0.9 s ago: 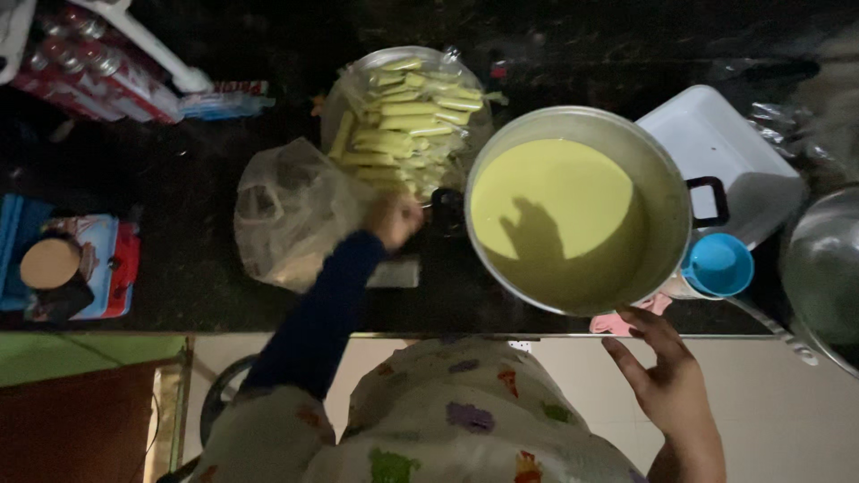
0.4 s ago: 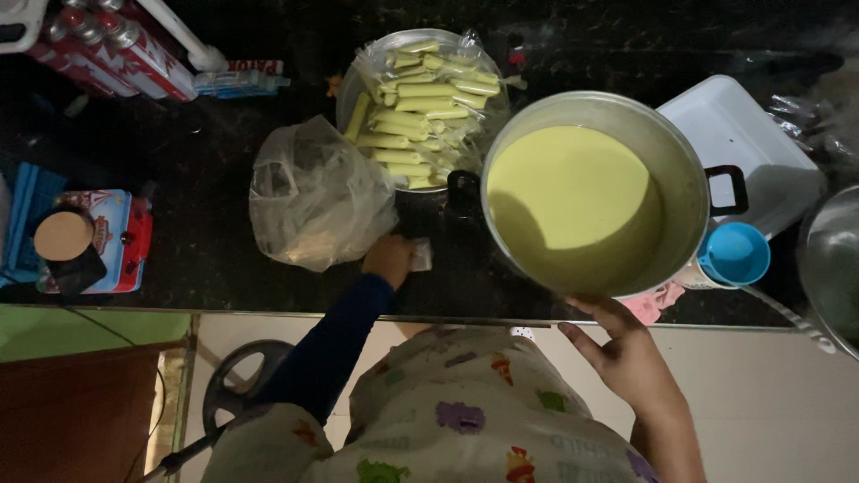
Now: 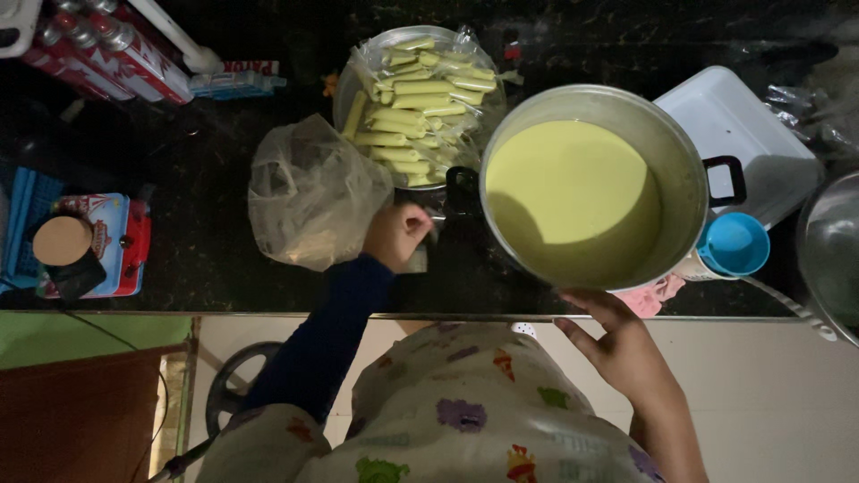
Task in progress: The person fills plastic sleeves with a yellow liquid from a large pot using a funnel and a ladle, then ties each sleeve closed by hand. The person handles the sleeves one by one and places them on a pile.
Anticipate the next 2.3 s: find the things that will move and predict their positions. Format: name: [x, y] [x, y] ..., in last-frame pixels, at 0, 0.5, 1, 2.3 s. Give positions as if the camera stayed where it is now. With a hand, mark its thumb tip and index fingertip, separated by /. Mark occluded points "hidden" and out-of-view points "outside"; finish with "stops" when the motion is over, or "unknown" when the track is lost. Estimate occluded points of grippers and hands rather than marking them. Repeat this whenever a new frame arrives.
clear empty plastic sleeve: [428, 229] [492, 250] [560, 263] [572, 294]
left hand: [431, 224]/[428, 224] [494, 242]/[494, 236] [526, 263]/[528, 254] [559, 236]/[584, 238]
right hand: [562, 323]/[565, 291] [521, 285]/[530, 241] [609, 252]/[612, 246] [573, 368]/[573, 356]

